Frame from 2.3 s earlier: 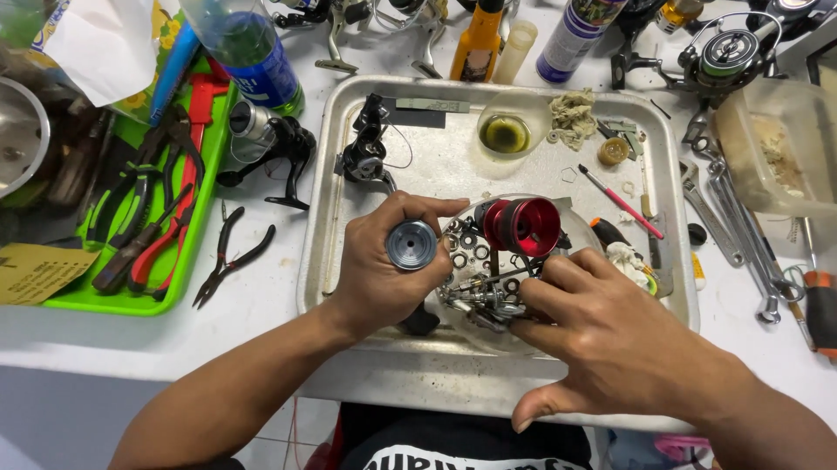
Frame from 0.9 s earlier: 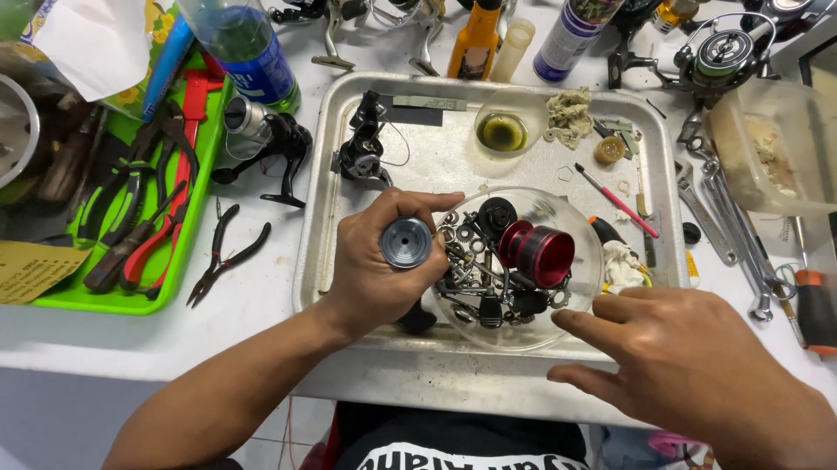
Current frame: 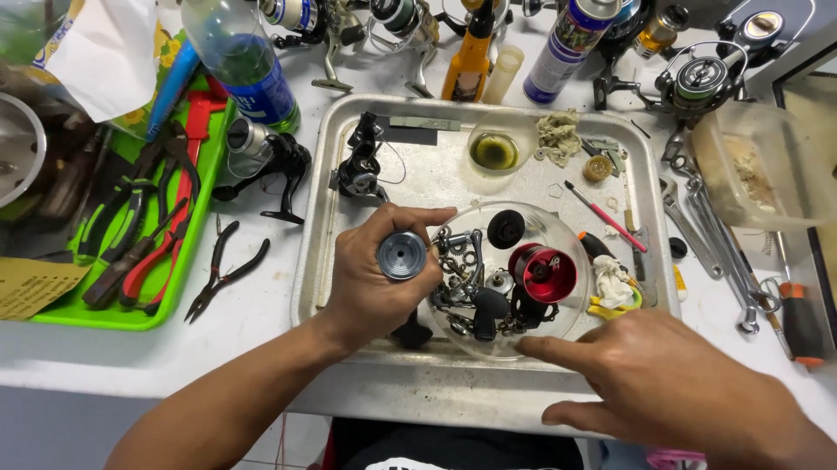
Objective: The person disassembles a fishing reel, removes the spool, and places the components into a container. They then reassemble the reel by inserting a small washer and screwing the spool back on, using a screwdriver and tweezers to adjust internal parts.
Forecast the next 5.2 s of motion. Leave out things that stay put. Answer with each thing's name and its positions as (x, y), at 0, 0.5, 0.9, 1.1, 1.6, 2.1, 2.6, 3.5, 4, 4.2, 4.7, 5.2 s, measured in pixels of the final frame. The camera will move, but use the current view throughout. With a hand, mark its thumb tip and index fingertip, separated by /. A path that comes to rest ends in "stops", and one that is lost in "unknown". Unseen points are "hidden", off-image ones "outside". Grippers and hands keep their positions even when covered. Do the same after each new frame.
blue-gray metal reel spool: (402, 256) (401, 255) (402, 254) (400, 254) (397, 253) (397, 253) (398, 253) (392, 247) (395, 247) (400, 257) (416, 275) (417, 278)
clear round plastic container of reel parts: (506, 278) (504, 283) (506, 286) (510, 283) (503, 283) (501, 282) (504, 284) (504, 263) (500, 257) (500, 263) (512, 288) (515, 305)
red metal reel spool: (543, 273) (522, 237) (528, 261) (528, 258) (514, 266) (514, 267) (513, 269) (514, 249) (506, 248) (506, 253) (524, 284) (524, 300)
round black drag knob: (506, 228) (477, 242) (474, 244) (481, 242) (467, 243) (466, 243) (467, 248) (466, 227) (459, 229) (460, 235) (476, 258) (472, 271)
reel crank handle with flat black grip: (489, 311) (507, 319) (504, 320) (503, 329) (502, 327) (501, 326) (502, 329) (507, 304) (500, 301) (496, 305) (508, 331) (500, 347)
left hand: (437, 255)/(428, 243) (439, 257)/(427, 247) (438, 259)/(426, 252) (436, 257)/(425, 248) (435, 256)/(423, 246) (434, 255)/(425, 245) (436, 258)/(426, 249) (431, 244)/(420, 236) (431, 246)/(424, 235) (434, 255)/(427, 244) (451, 277)/(440, 263) (455, 284)/(442, 273)
right hand: (555, 415)/(522, 345) (551, 367)/(553, 282) (543, 386)/(524, 308) (547, 378)/(530, 292) (558, 360)/(545, 269) (553, 380)/(518, 294) (581, 276)/(585, 272) (549, 254)/(545, 181) (537, 265)/(547, 176) (514, 281)/(526, 203) (510, 276)/(510, 247) (507, 267)/(461, 253)

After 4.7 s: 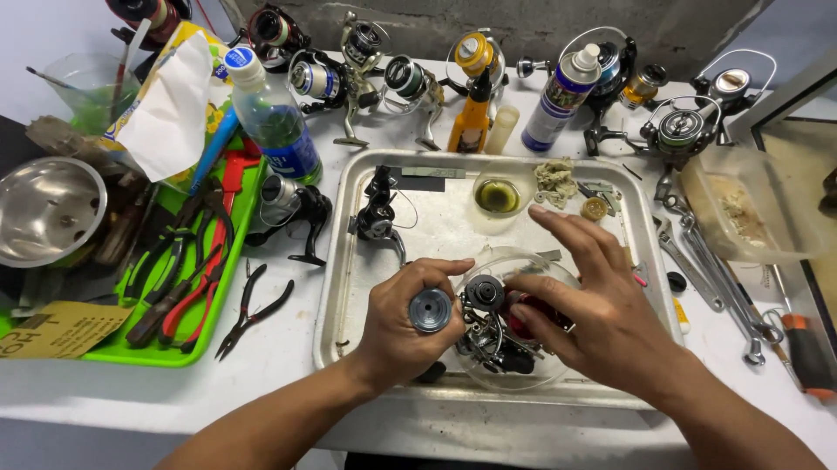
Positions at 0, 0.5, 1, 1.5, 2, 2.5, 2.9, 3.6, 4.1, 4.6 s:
blue-gray metal reel spool: (430, 309) (431, 312) (429, 305) (425, 298) (421, 295) (419, 294) (418, 291) (412, 289) (414, 294) (402, 287)
clear round plastic container of reel parts: (518, 320) (522, 336) (518, 330) (516, 327) (512, 323) (507, 322) (502, 320) (499, 316) (501, 316) (495, 305)
red metal reel spool: (528, 316) (529, 330) (533, 331) (532, 323) (518, 280) (502, 285) (528, 283) hidden hidden (549, 295)
reel crank handle with flat black grip: (517, 360) (509, 375) (516, 373) (518, 372) (521, 370) hidden hidden hidden hidden (494, 320)
left hand: (462, 311)/(452, 298) (465, 317)/(453, 307) (463, 309)/(455, 295) (458, 302)/(450, 290) (454, 299)/(446, 287) (456, 297)/(456, 270) (452, 294)/(441, 284) (452, 291)/(449, 267) (447, 294)/(438, 283) (439, 286)/(427, 277)
right hand: (515, 309)/(514, 282) (513, 301)/(470, 289) (500, 291)/(509, 283) (522, 299)/(511, 274) (528, 306)/(510, 255) (472, 347)/(467, 343) (471, 322)/(487, 315) (474, 338)/(482, 348) (500, 293)/(498, 290) (503, 325)/(510, 302)

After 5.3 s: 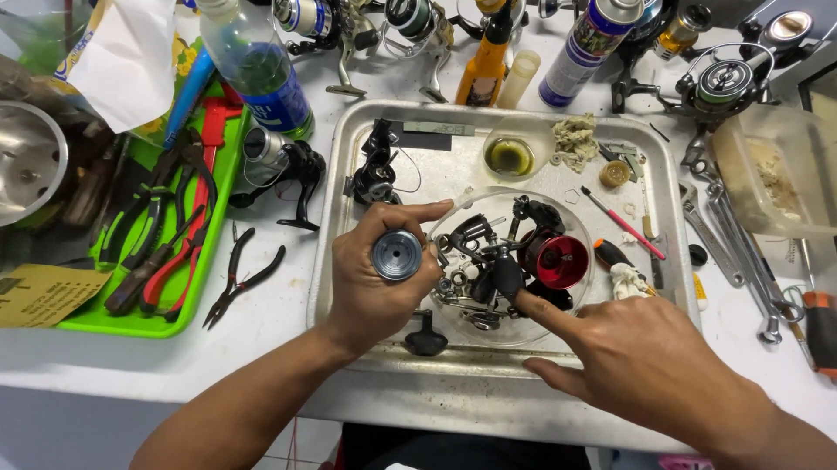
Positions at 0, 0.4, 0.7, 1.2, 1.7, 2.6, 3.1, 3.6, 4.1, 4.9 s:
blue-gray metal reel spool: (396, 255) (393, 253) (391, 250) (393, 251) (397, 257) (393, 251) (397, 254) (418, 273) (415, 264) (413, 261)
clear round plastic container of reel parts: (509, 268) (506, 266) (504, 263) (507, 265) (513, 271) (513, 284) (512, 275) (519, 294) stops
red metal reel spool: (557, 260) (548, 275) (543, 275) (538, 266) (548, 243) (558, 268) (546, 280) (553, 305) (556, 308) (561, 312)
round black drag knob: hidden hidden hidden hidden hidden (529, 322) (524, 311) (518, 324) (511, 337) (517, 329)
reel crank handle with flat black grip: (507, 274) (483, 251) (479, 242) (483, 250) (491, 267) (494, 282) (494, 274) (513, 300) (511, 291) (512, 291)
left hand: (436, 252)/(426, 242) (433, 252)/(426, 240) (432, 248)/(421, 238) (434, 251)/(423, 239) (437, 254)/(426, 244) (434, 254)/(422, 243) (438, 255)/(428, 243) (456, 277)/(447, 265) (453, 269)/(445, 255) (451, 267)/(444, 254)
right hand: (532, 366)/(517, 294) (560, 371)/(523, 289) (577, 376)/(568, 325) (552, 371)/(535, 304) (562, 360)/(532, 288) (574, 363)/(541, 310) (539, 364)/(523, 331) (524, 349)/(473, 339) (526, 356)/(503, 320) (548, 312)/(547, 283)

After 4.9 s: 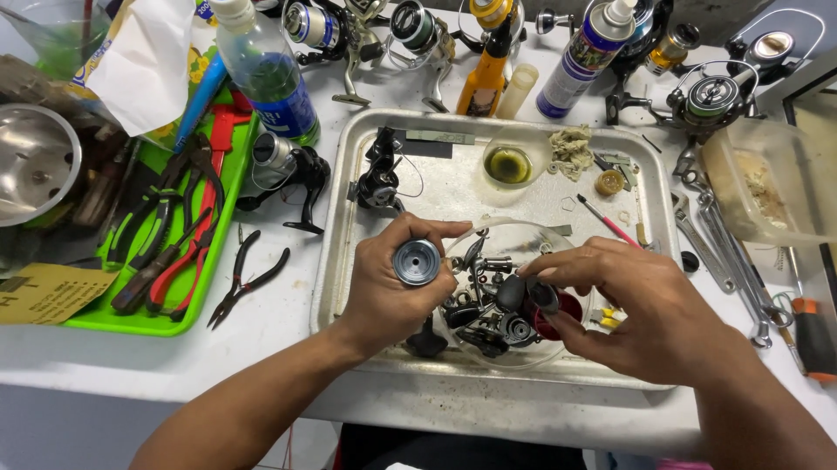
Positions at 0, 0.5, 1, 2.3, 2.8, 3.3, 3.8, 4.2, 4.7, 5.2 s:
blue-gray metal reel spool: (416, 262) (413, 257) (339, 214) outside outside outside (506, 238) (493, 241) (492, 244) (470, 218)
clear round plastic container of reel parts: (513, 295) (509, 292) (468, 234) (100, 225) (128, 231) (115, 226) stops
red metal reel spool: (558, 315) (556, 319) (520, 246) (141, 189) (173, 199) (158, 194) stops
round black drag knob: (517, 329) (517, 333) (494, 282) hidden hidden hidden hidden hidden hidden hidden
reel crank handle with flat black grip: (511, 292) (509, 286) (467, 239) hidden hidden hidden hidden hidden hidden hidden
left hand: (453, 269)/(447, 256) (450, 265)/(441, 253) (391, 219)/(367, 210) (31, 256)/outside (53, 271)/(17, 264) outside (501, 256)/(522, 219) (491, 257)/(511, 221) (495, 260)/(506, 222) (494, 240)/(476, 198)
right hand: (546, 312)/(545, 284) (531, 328)/(508, 307) (625, 231)/(630, 222) (595, 274)/(590, 250) (593, 274)/(588, 252) (610, 262)/(603, 259) (533, 257)/(536, 226) (527, 274)/(528, 243) (535, 267)/(544, 265) (587, 223)/(594, 217)

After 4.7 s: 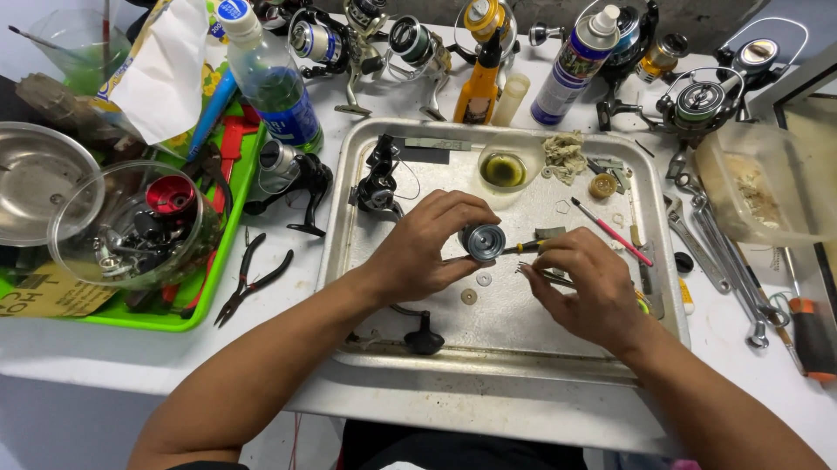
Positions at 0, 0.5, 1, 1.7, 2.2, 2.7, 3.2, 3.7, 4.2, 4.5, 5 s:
blue-gray metal reel spool: (484, 242) (461, 216) (466, 221) (473, 235) (479, 248) (474, 263) (475, 250) (471, 242) stops
small gray sandpaper piece: (558, 269) (558, 269) (558, 269) (564, 267) (540, 274) (485, 266) hidden hidden hidden hidden hidden
left hand: (488, 258)/(496, 221) (484, 237)/(466, 197) (483, 246)/(472, 199) (486, 261)/(484, 214) (500, 270)/(497, 227) (490, 275)/(484, 242) (489, 258)/(492, 230) (487, 263)/(486, 218) (484, 260)/(487, 214) (489, 266)/(488, 212) (470, 252)/(485, 212)
right hand: (527, 265)/(535, 263) (577, 222)/(583, 216) (569, 239)/(563, 210) (562, 279)/(557, 262) (542, 280)/(542, 268) (490, 267)/(494, 263) (487, 252)/(493, 248) stops

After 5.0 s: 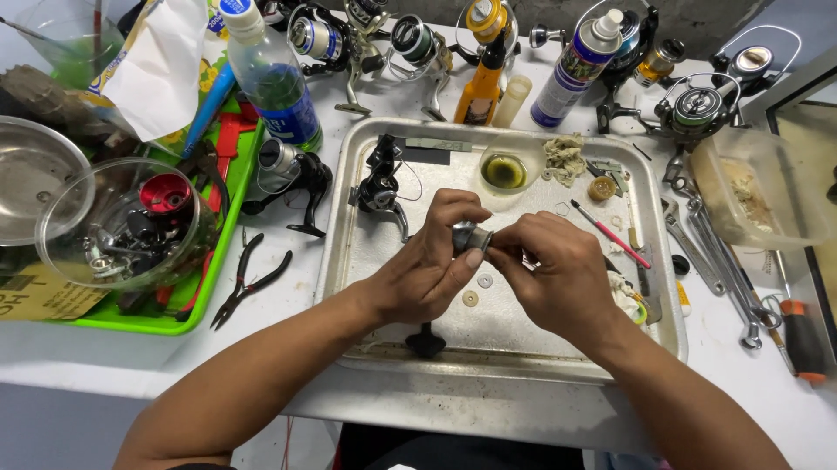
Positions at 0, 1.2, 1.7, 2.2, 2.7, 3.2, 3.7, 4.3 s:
blue-gray metal reel spool: (472, 239) (482, 239) (482, 240) (480, 241) (477, 240) (477, 215) (483, 239) (475, 262)
left hand: (474, 254)/(489, 214) (492, 263)/(482, 248) (495, 262)/(484, 241) (494, 261)/(487, 235) (493, 258)/(483, 235) (459, 215)/(476, 180) (489, 266)/(497, 206) (485, 283)/(495, 240)
right hand: (491, 247)/(491, 248) (489, 235)/(492, 241) (494, 237)/(498, 243) (494, 235)/(495, 240) (491, 238)/(498, 242) (511, 231)/(513, 232) (500, 249)/(508, 246) (493, 255)/(497, 259)

